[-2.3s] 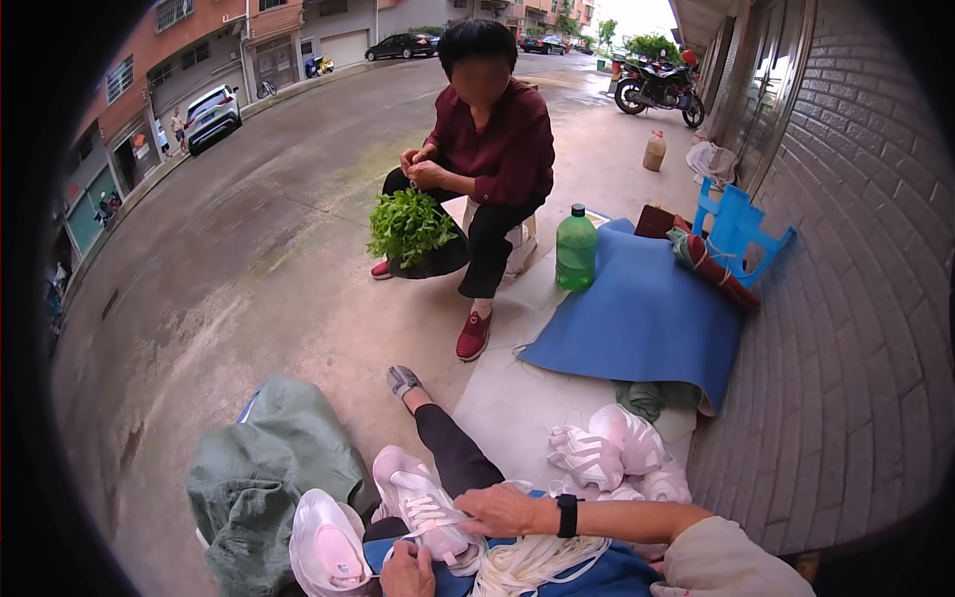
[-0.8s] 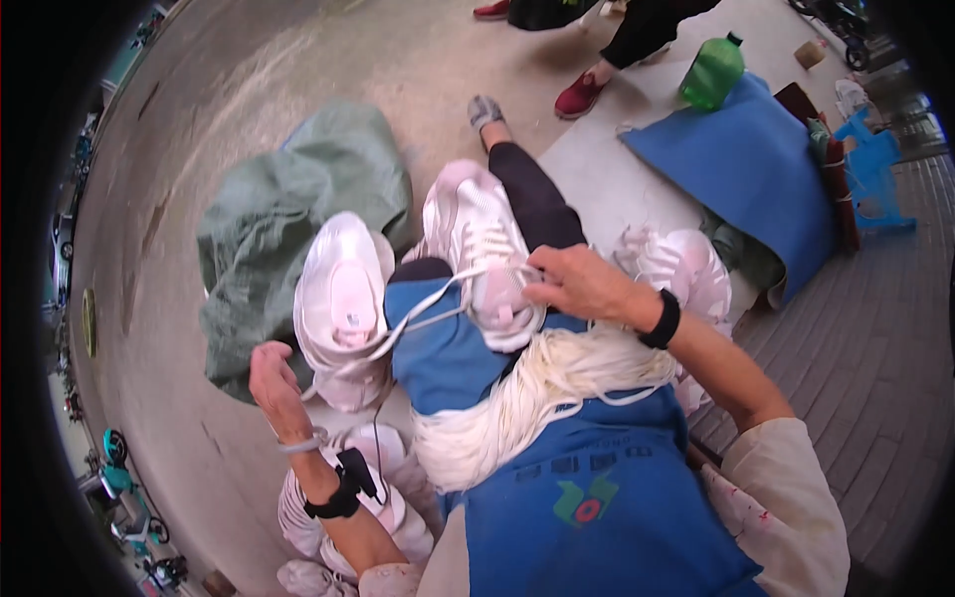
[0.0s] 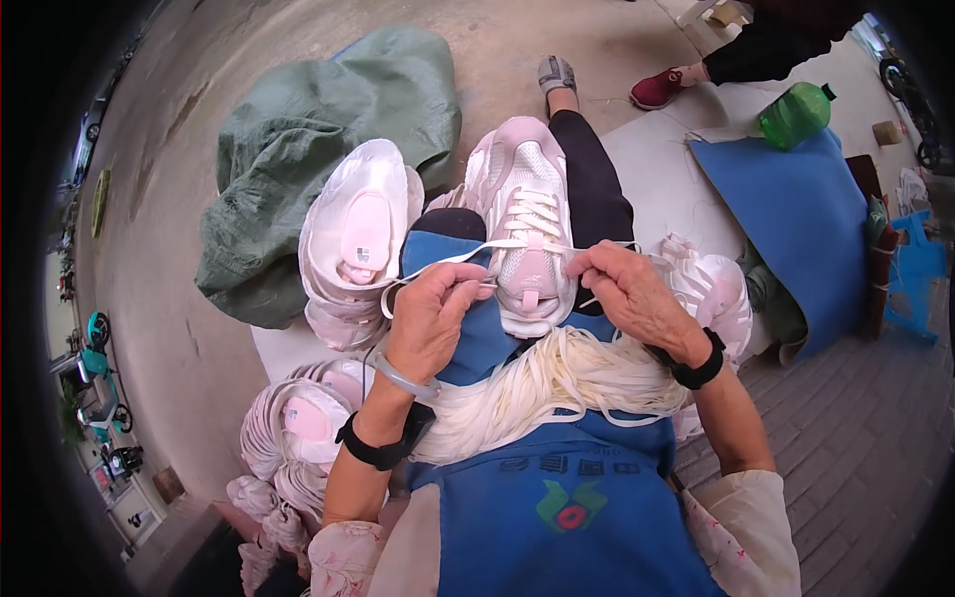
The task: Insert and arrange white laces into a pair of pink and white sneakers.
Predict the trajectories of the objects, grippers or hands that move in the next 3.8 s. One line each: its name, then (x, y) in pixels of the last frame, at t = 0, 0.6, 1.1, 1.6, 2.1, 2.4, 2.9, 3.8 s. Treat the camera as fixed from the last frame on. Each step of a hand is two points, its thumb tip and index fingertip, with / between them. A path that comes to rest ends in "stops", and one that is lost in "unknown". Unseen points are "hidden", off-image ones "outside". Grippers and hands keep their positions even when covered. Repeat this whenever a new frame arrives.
white shoelace: (531, 239) (515, 227) (526, 228) (525, 232) (520, 220) (527, 235) (524, 226) (522, 222)
left hand: (472, 284)/(478, 273) (472, 242)/(475, 239) (477, 247)/(479, 241) (484, 246)/(481, 241) (484, 240)/(478, 237) (506, 270)/(492, 251) (492, 258)/(499, 237) (480, 248)/(483, 244)
right hand: (593, 274)/(579, 272) (552, 251)/(531, 234) (589, 263)/(584, 256) (573, 256)/(574, 254) (575, 264)/(577, 260) (566, 266)/(572, 263) (552, 259)/(564, 259) (542, 263)/(558, 253)

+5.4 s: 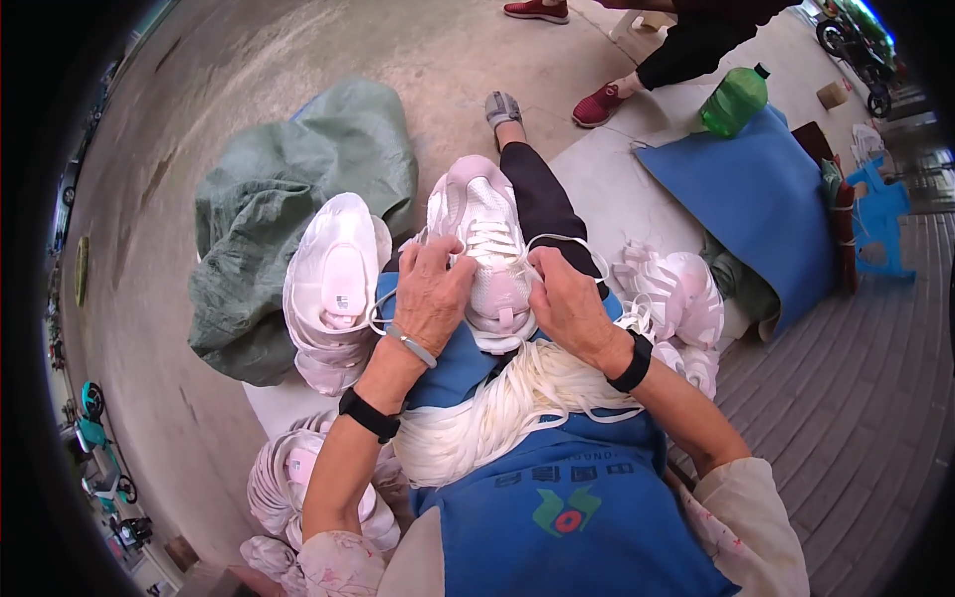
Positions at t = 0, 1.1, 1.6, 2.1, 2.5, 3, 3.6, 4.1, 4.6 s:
white shoelace: (491, 246) (465, 264) (477, 261) (490, 268) (489, 268) (486, 266) (487, 264) (489, 261) (489, 256)
left hand: (465, 276)/(469, 265) (528, 415)/(515, 405) (491, 293)/(519, 297) (400, 315)/(408, 331) (329, 300)/(341, 325) (377, 286)/(381, 312) (429, 311)/(430, 301) (432, 297)/(434, 288) (440, 282)/(438, 278)
right hand: (535, 283)/(534, 261) (530, 435)/(514, 419) (501, 430)/(492, 424) (584, 330)/(563, 311) (596, 311)/(590, 313) (586, 303)/(586, 302) (548, 281)/(547, 277) (536, 285)/(541, 282) (534, 286)/(537, 283)

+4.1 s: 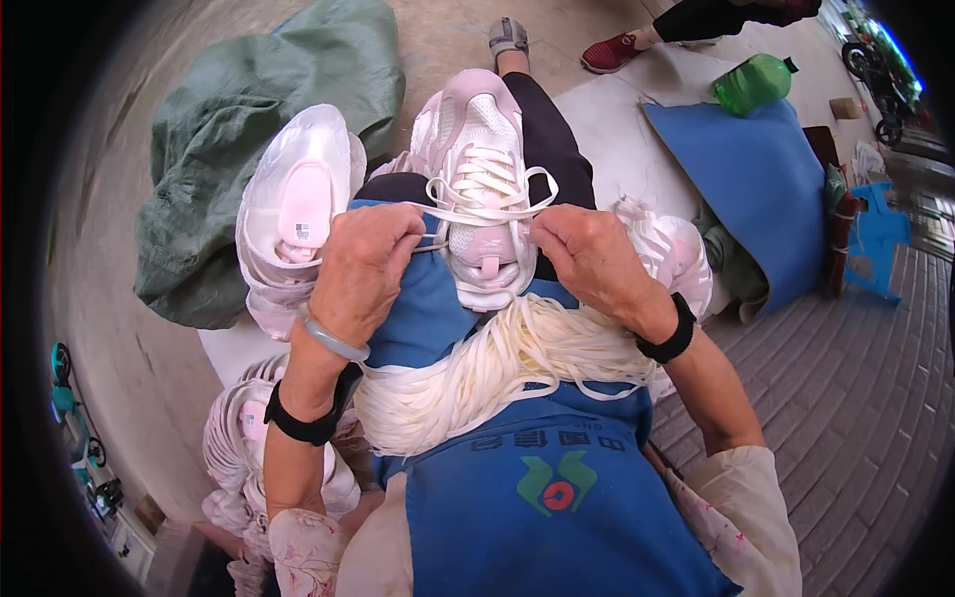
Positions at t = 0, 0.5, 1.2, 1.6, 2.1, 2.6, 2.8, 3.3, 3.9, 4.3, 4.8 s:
white shoelace: (485, 200) (487, 195) (489, 199) (499, 193) (494, 191) (495, 192) (497, 187) (495, 186) (495, 187) (493, 182) (492, 179)
left hand: (410, 238)/(414, 228) (422, 220)/(419, 215) (430, 218)/(429, 215) (437, 218)/(435, 216) (436, 223)/(434, 221) (438, 225)/(440, 222) (439, 220)/(441, 219) (437, 224)/(437, 221) (439, 233)/(438, 228) stops
right hand: (538, 235)/(543, 232) (535, 236)/(538, 233) (539, 246)/(549, 231) (541, 241)/(542, 226) (534, 250)/(526, 238) (472, 260)/(480, 248) (458, 244)/(483, 243) (465, 239)/(487, 244) (455, 241)/(475, 237) (464, 237)/(470, 230) (460, 232)/(471, 229)

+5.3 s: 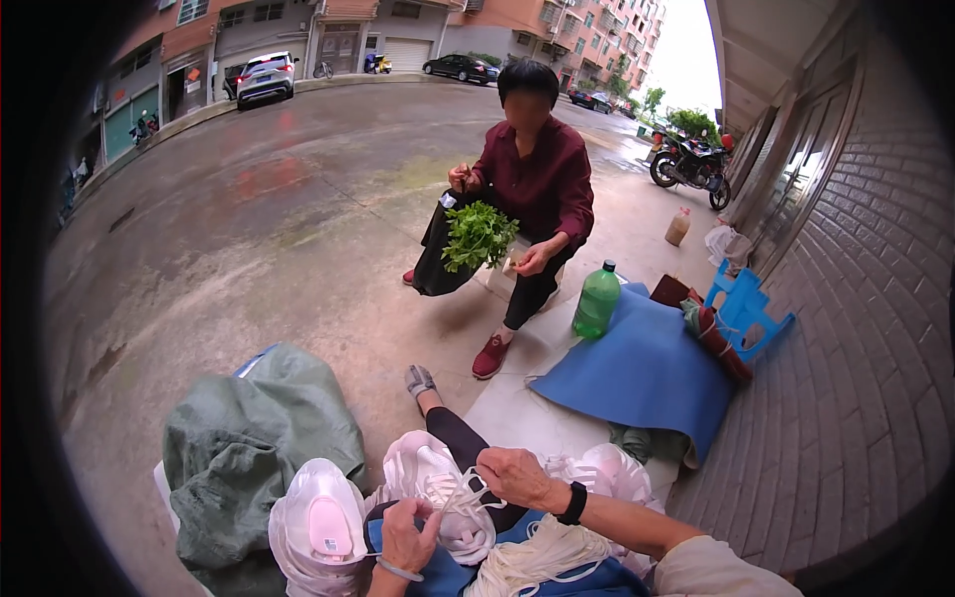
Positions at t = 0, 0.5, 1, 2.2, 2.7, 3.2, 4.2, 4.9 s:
pink and white sneaker upper: (443, 496) (448, 495) (470, 496) (466, 498) (459, 493) (472, 498) (459, 520) (322, 504)
stack of nested sneaker uppers: (319, 534) (319, 534) (319, 534) (319, 534) (319, 534) (319, 534) (319, 534) (325, 563)
left hand: (437, 519)/(428, 513) (483, 558)/(473, 554) (484, 547)/(473, 540) (465, 579)/(459, 555) (458, 564)/(456, 547) (471, 562)/(465, 556) (477, 561)/(457, 557) (261, 516)/(283, 518)
right hand: (478, 471)/(486, 470) (507, 464)/(502, 449) (666, 572)/(657, 576) outside outside outside (505, 548)/(498, 554) (444, 557)/(431, 532)

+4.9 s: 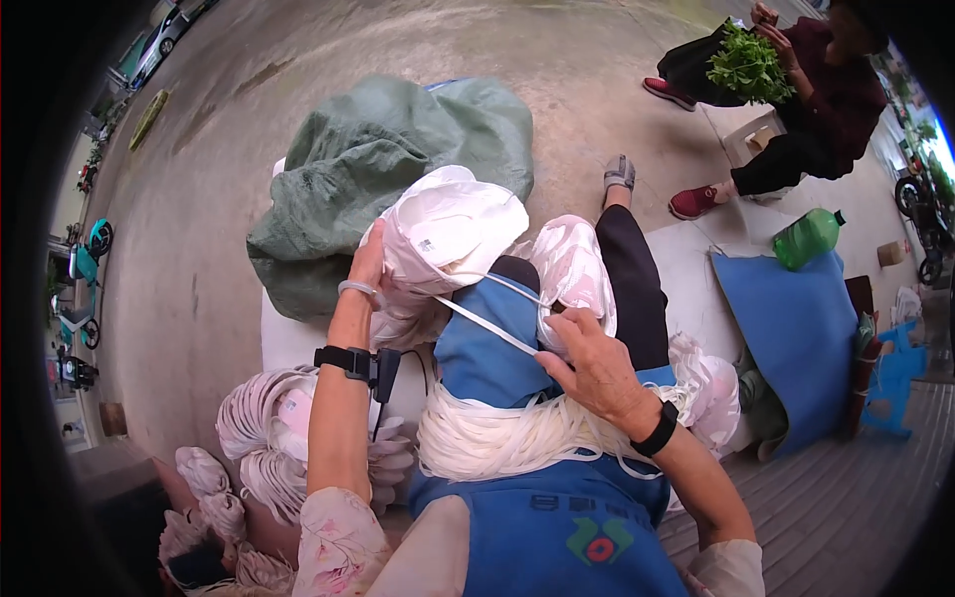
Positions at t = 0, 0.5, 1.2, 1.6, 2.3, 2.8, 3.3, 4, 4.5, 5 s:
pink and white sneaker upper: (452, 227) (453, 237) (444, 255) (438, 252) (397, 314) (438, 247) stops
pink and white sneaker upper: (573, 276) (573, 276) (573, 276) (569, 281) (586, 291) (587, 281) (573, 288) (564, 291) (570, 289) (562, 291)
stack of nested sneaker uppers: (409, 291) (405, 291) (384, 294) (379, 292) (362, 331) (380, 314) stops
left hand: (372, 215)/(395, 227) (391, 279)/(389, 285) (425, 354)/(403, 327) (427, 340)/(387, 294) (440, 379)/(424, 380) (505, 319)/(503, 296) (559, 278)/(536, 273) (537, 323)/(520, 310) (546, 349)/(534, 312) (535, 347)/(532, 310)
right hand: (547, 356)/(556, 320) (549, 425)/(534, 409) (504, 370)/(500, 329) (563, 319)/(565, 279) (553, 353)/(568, 314) (575, 329)/(585, 291) (586, 320)/(597, 322) (580, 338)/(583, 329) (582, 330)/(604, 310) (578, 339)/(597, 316)

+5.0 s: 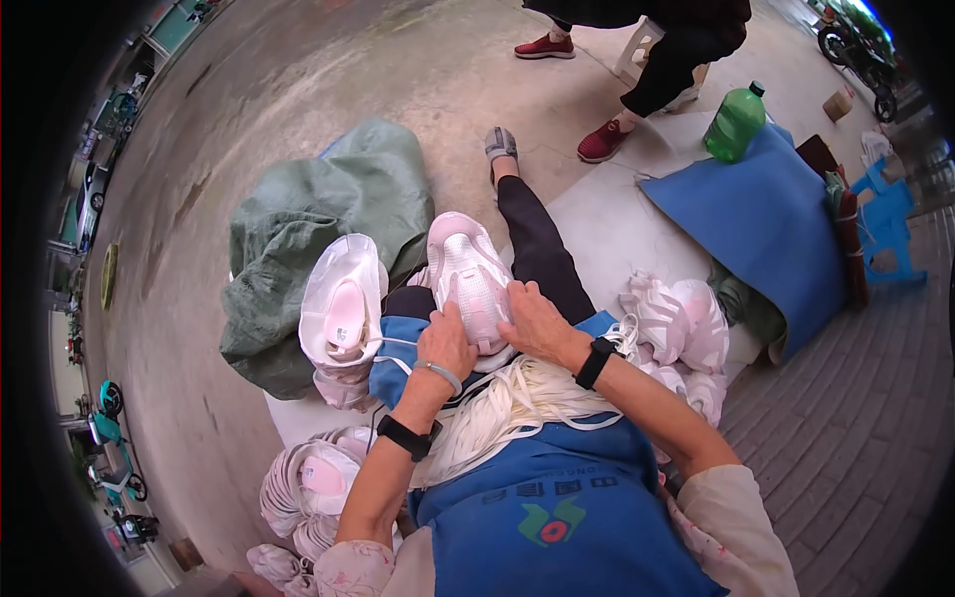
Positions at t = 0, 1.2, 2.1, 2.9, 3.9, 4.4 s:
white shoelace: hidden hidden (628, 330) (783, 266) (456, 331) (438, 254)
left hand: (472, 345)/(453, 314) (575, 391)/(585, 352) (604, 411)/(604, 346) (605, 398)/(598, 343) (309, 250)/(326, 267) (198, 244)/(224, 251)
right hand: (506, 323)/(517, 295) (661, 330)/(658, 329) (641, 343)/(636, 340) (830, 254)/(827, 249) (607, 347)/(602, 354) (670, 212)/(664, 210)

